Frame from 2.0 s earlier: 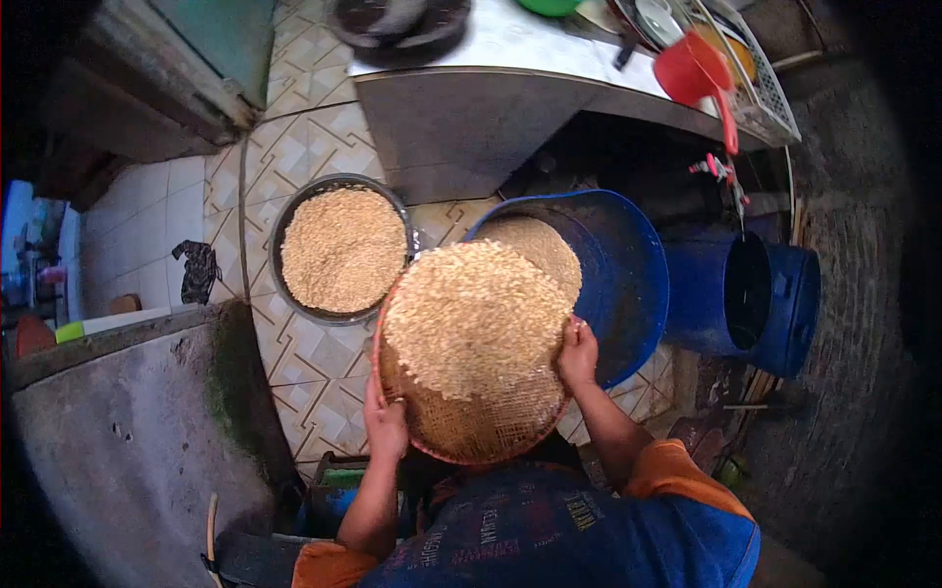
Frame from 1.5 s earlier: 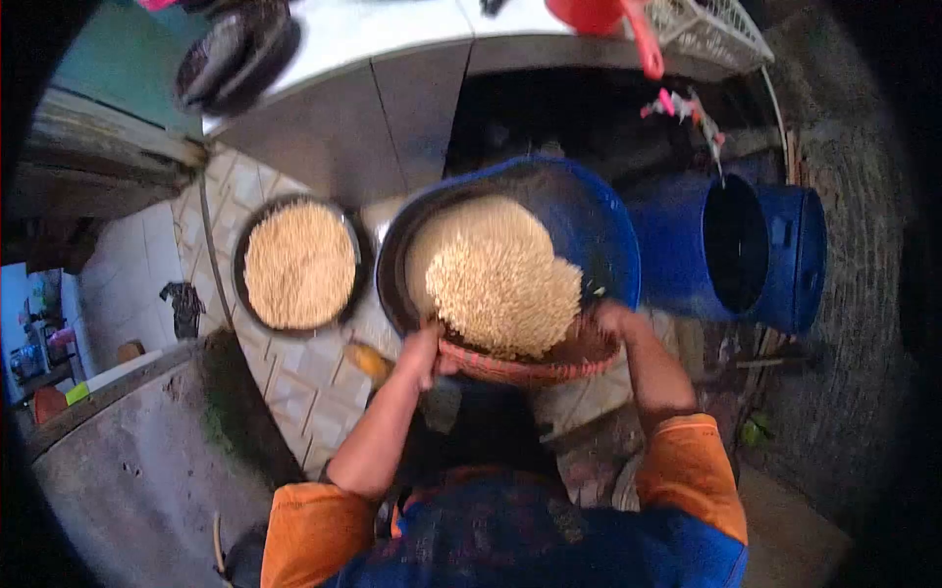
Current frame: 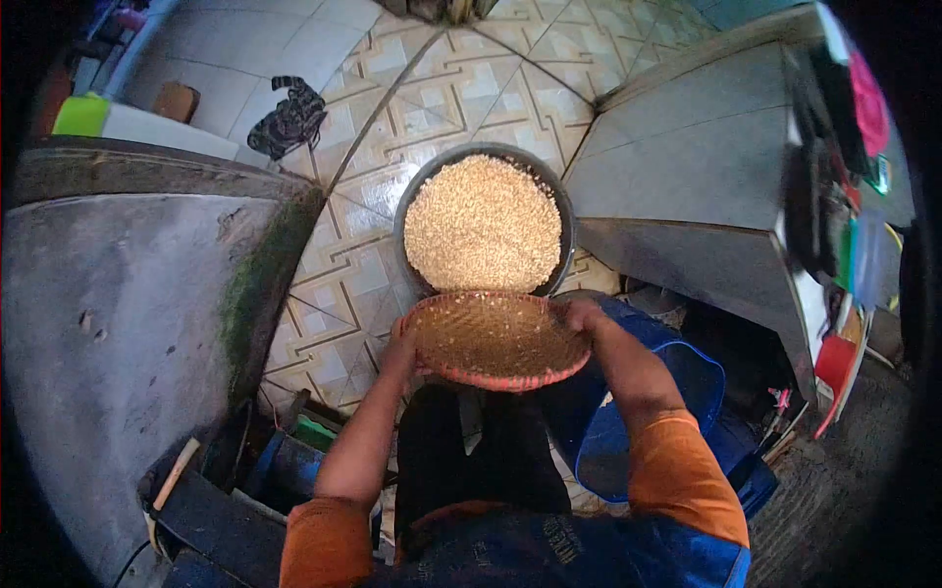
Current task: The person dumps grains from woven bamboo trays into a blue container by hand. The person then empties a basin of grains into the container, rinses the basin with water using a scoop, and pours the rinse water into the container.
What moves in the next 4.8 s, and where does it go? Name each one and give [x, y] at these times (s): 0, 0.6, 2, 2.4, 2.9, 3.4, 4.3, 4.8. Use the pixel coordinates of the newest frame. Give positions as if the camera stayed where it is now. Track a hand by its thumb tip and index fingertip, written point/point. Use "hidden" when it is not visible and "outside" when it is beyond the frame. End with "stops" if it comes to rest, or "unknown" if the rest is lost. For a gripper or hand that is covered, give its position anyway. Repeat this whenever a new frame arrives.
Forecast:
woven bamboo basket tray with red rim: [495, 340] [501, 311] [486, 281] [484, 279] [484, 282] [481, 281] [487, 280] [485, 297]
left hand: [418, 325]/[414, 313] [433, 303]/[439, 295] [424, 296]/[417, 289] [422, 289]/[415, 285] [422, 293]/[414, 290] [419, 294]/[414, 289] [429, 296]/[415, 293] [422, 301]/[408, 282]
right hand: [567, 318]/[564, 308] [557, 273]/[559, 273] [453, 173]/[461, 175] [440, 235]/[447, 237] [481, 200]/[493, 208] [457, 221]/[459, 220] [546, 244]/[554, 249] [563, 271]/[570, 280]

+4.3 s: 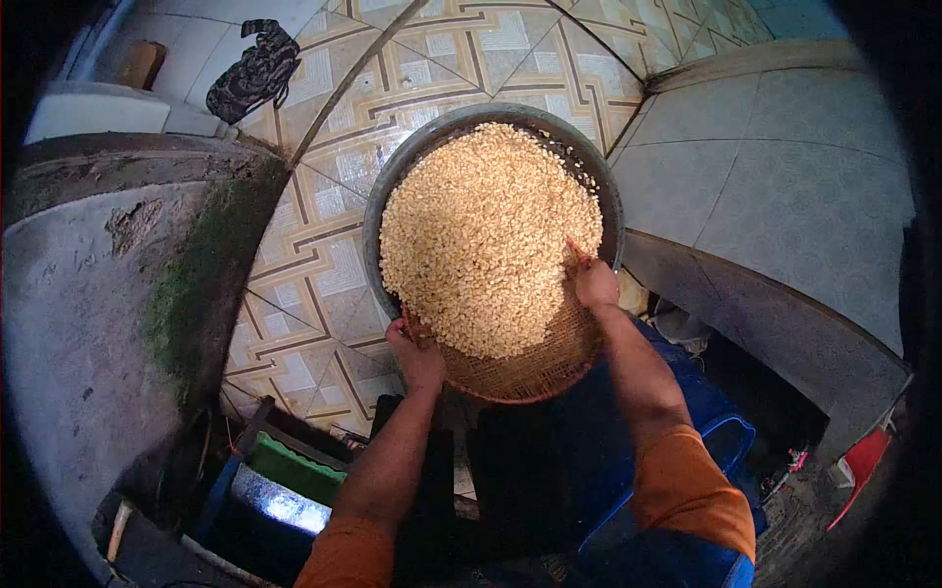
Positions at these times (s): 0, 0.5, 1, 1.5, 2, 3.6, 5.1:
woven bamboo basket tray with red rim: [503, 306] [510, 352] [542, 504] [573, 548] [641, 565] outside [644, 503]
left hand: [425, 324]/[406, 317] [423, 363]/[402, 333] [373, 531]/[358, 485] [405, 577]/[410, 542] outside/[601, 572] outside outside/[487, 568]
right hand: [582, 261]/[589, 267] [612, 316]/[614, 322] [673, 461]/[670, 447] [683, 516]/[679, 506] [691, 542]/[685, 537] [607, 498]/[611, 488] [679, 530]/[655, 515]

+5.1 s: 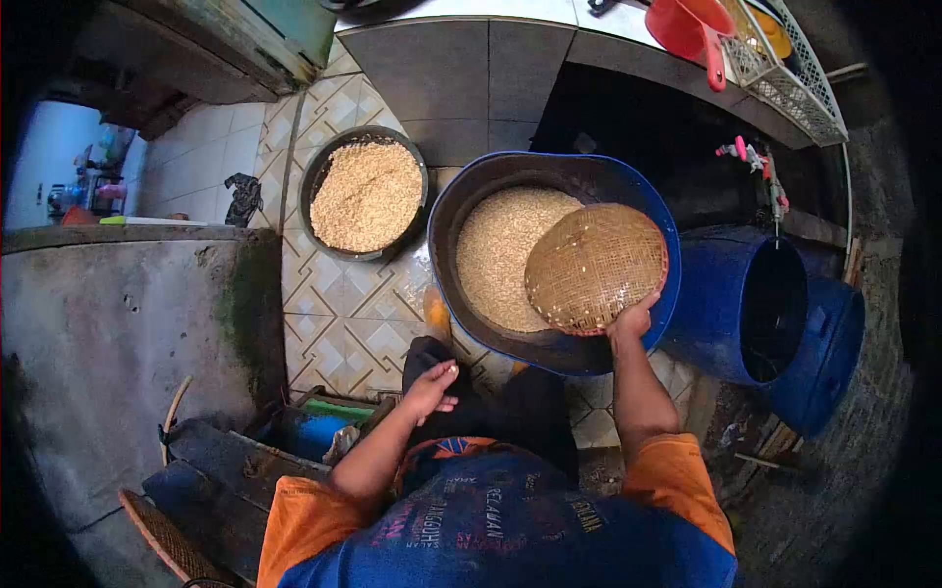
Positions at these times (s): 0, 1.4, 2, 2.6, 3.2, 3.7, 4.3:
woven bamboo basket tray with red rim: [596, 269] [596, 285] [502, 267] [602, 296] [626, 292] [602, 283] [92, 486]
left hand: [454, 364]/[451, 358] [505, 325]/[502, 322] [499, 365]/[465, 299] [602, 397]/[614, 356] [461, 441]/[446, 429] [454, 471]/[450, 469] [418, 457]/[417, 453]
right hand: [654, 285]/[629, 295] [650, 323]/[641, 336] [679, 281]/[669, 284] [652, 324]/[638, 304] [689, 321]/[669, 307] [672, 311]/[656, 281] unknown

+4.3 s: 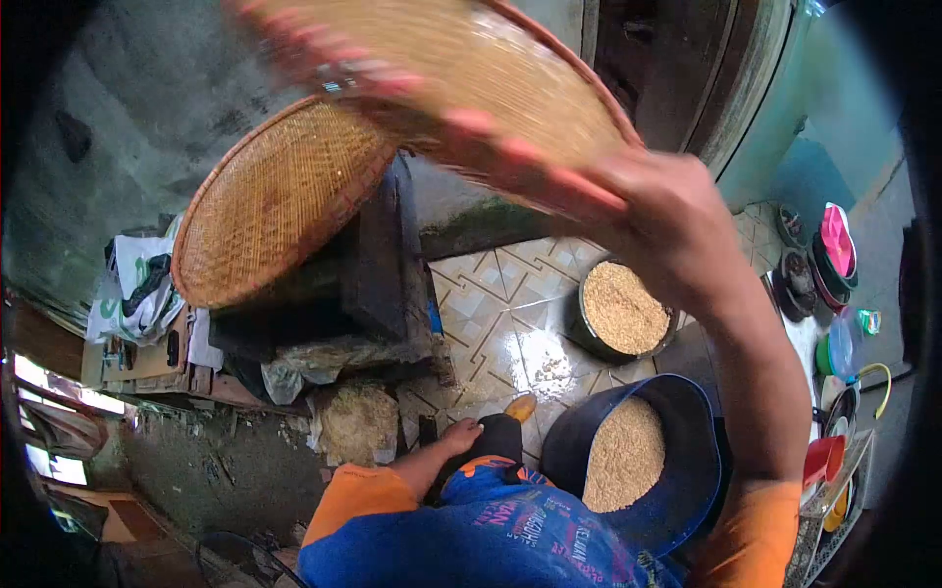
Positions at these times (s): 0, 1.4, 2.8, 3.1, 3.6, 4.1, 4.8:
woven bamboo basket tray with red rim: [456, 81] [282, 182] hidden hidden hidden hidden hidden
dark gray round basin: [624, 309] [624, 309] [624, 309] [624, 301] [624, 302] [635, 293] [646, 294]
left hand: [482, 422]/[476, 419] [519, 367]/[512, 361] [560, 291]/[555, 288] [582, 284]/[578, 280] [585, 281]/[585, 277] [615, 257]/[615, 254] [628, 252]/[627, 249]
right hand: [573, 225]/[570, 195] [617, 439]/[623, 433] [658, 346]/[652, 359] [670, 333]/[667, 350] [667, 339]/[660, 349] [666, 336]/[660, 345] [670, 343]/[661, 347]

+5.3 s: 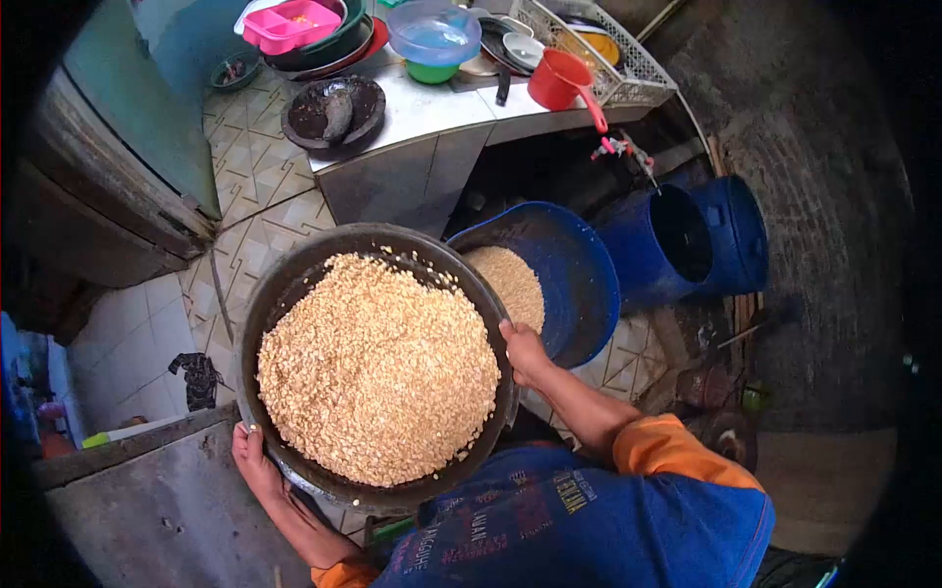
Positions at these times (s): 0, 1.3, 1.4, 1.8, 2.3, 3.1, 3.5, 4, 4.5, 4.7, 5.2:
dark gray round basin: [375, 367] [385, 375] [387, 372] [400, 370] [408, 370] [394, 363] [414, 362] [430, 340] [461, 309] [460, 306] [442, 289]
left hand: [255, 423]/[255, 422] [304, 408]/[301, 407] [317, 391]/[312, 390] [379, 325]/[371, 335] [411, 277]/[393, 293] [417, 247]/[387, 252] [441, 202]/[417, 223] [515, 185]/[495, 201] [517, 211]/[498, 217] [509, 213]/[484, 224] [443, 209]/[427, 221]
right hand: [504, 316]/[496, 327] [490, 349]/[486, 337] [491, 348]/[486, 336] [489, 354]/[483, 343] [502, 350]/[490, 355] [470, 375]/[466, 362] [487, 364]/[479, 361] [484, 369]/[478, 375] [488, 377]/[481, 383] [495, 370]/[490, 377] [506, 336]/[512, 331]

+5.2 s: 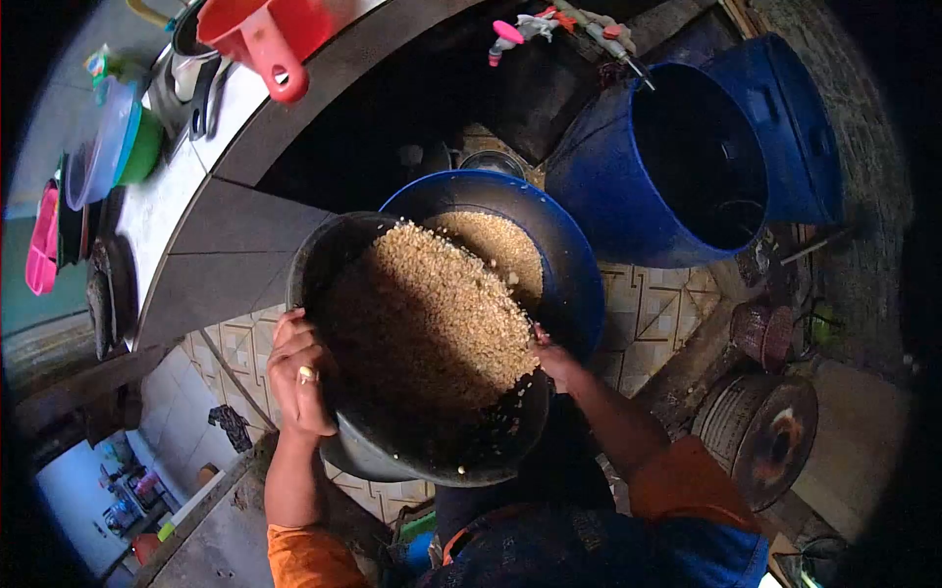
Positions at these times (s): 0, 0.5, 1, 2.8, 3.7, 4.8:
dark gray round basin: [418, 350] [419, 356] [413, 446] [441, 414] [454, 433] [427, 452]
left hand: [320, 366]/[325, 356] [334, 409]/[335, 394] [356, 482]/[346, 462] [442, 216]/[429, 271] [398, 238]/[393, 277] [334, 405]/[307, 385]
right hand: [526, 339]/[533, 321] [534, 334]/[539, 318] [500, 399]/[492, 403] [504, 403]/[500, 400] [519, 413]/[513, 416] [519, 421]/[510, 416]

